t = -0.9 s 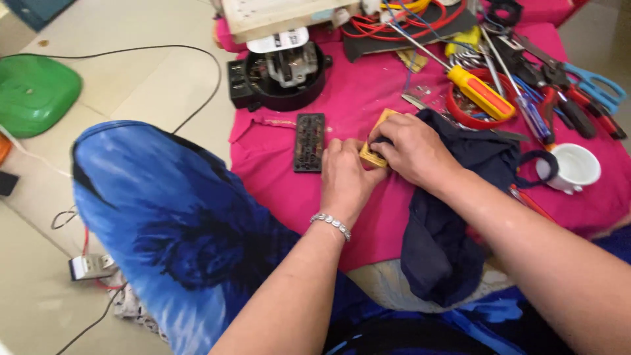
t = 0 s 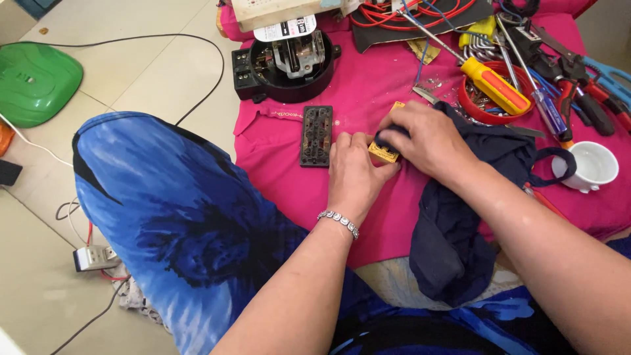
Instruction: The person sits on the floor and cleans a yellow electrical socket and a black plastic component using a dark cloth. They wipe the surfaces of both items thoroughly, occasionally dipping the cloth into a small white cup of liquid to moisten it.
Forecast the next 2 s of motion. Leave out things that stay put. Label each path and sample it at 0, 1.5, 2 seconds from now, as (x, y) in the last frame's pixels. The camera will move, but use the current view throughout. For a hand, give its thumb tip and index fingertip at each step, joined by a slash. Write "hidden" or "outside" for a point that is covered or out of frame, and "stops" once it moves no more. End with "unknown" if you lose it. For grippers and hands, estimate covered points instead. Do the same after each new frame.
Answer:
right hand: (386, 137)/(382, 131) (381, 134)/(385, 126) (401, 142)/(410, 136)

